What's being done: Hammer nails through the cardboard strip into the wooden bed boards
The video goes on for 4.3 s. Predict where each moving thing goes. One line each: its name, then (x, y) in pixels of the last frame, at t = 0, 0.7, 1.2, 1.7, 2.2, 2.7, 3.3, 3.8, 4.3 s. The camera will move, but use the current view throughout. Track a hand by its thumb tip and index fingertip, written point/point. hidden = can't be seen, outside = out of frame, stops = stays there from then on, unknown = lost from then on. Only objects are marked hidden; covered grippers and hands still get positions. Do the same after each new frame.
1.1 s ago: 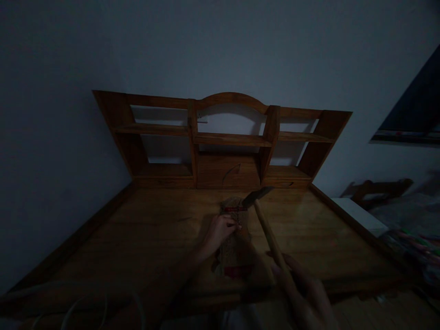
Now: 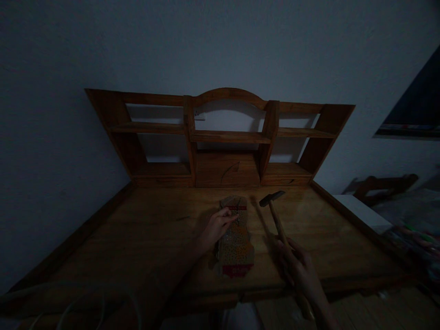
wooden-handled hammer: (283, 238) (283, 237) (283, 236) (284, 237) (283, 239) (286, 238) (285, 238) (286, 239) (280, 247)
small metal nail: hidden hidden hidden hidden (223, 233) (231, 224) (238, 225) (238, 223) (238, 221)
left hand: (232, 221)/(241, 217) (220, 208)/(228, 203) unknown
right hand: (282, 242)/(276, 239) (282, 243)/(275, 238) (282, 243)/(276, 240) (283, 244)/(277, 239) (281, 243)/(275, 239) (282, 241)/(277, 237) (282, 241)/(277, 238) (282, 240)/(277, 239) (281, 264)/(274, 251)

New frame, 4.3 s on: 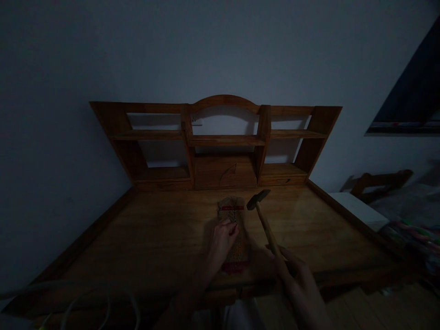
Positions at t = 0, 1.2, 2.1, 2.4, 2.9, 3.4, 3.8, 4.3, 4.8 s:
wooden-handled hammer: (272, 242) (255, 259) (259, 244) (252, 248) (253, 245) (261, 234) (263, 230) (260, 229) (253, 234)
small metal nail: (234, 220) hidden (234, 217) (233, 218) (234, 217) (234, 210) stops
left hand: (236, 227)/(237, 234) (233, 230)/(236, 235) (233, 223)/(235, 224) (233, 224)/(235, 225) (232, 225)/(235, 226) (231, 213)/(232, 209) stops
right hand: (272, 257)/(268, 247) (257, 279)/(254, 264) (261, 258)/(253, 243) (255, 262)/(248, 251) (254, 258)/(250, 246) (259, 236)/(253, 232) (259, 235)/(255, 229) (257, 234)/(253, 230) (251, 236)/(245, 233)

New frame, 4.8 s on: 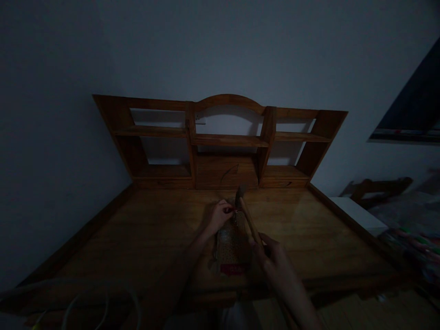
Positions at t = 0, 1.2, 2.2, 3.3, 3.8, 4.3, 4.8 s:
wooden-handled hammer: (256, 237) (262, 238) (271, 225) stops
left hand: (234, 212)/(235, 212) (234, 216)/(233, 214) (226, 204)/(228, 203) (227, 212)/(237, 203) stops
right hand: (254, 239)/(248, 236) (259, 244)/(253, 239) (268, 227)/(263, 224) (275, 229)/(272, 236) (273, 230)/(270, 235) (271, 231)/(267, 235) (271, 232)/(266, 231)

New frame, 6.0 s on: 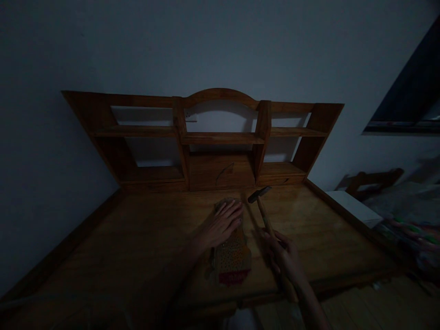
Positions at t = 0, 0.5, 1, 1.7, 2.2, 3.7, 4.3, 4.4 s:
wooden-handled hammer: (269, 228) (269, 230) (269, 230) (268, 229) (268, 229) hidden (312, 219) (308, 217)
printed cardboard strip: (231, 244) (231, 244) (231, 244) (231, 244) (231, 244) (244, 239) (277, 217) (277, 216)
left hand: (239, 222)/(247, 210) (231, 210)/(239, 202) (232, 223)/(232, 223) (234, 221)/(235, 222) (235, 222)/(237, 225) (241, 240)/(232, 214) (277, 226)/(264, 205) (278, 225)/(264, 205)

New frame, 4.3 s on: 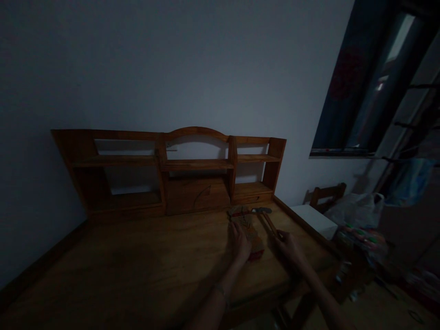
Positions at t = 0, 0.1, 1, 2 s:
wooden-handled hammer: (273, 229) (270, 228) (267, 231) (263, 232)
left hand: (248, 241)/(236, 223) (249, 240)/(237, 222) (228, 224)/(223, 214) (213, 223)/(216, 211)
right hand: (275, 236)/(273, 235) (273, 235)/(270, 233) (269, 233)/(270, 232) (239, 259)/(240, 242)

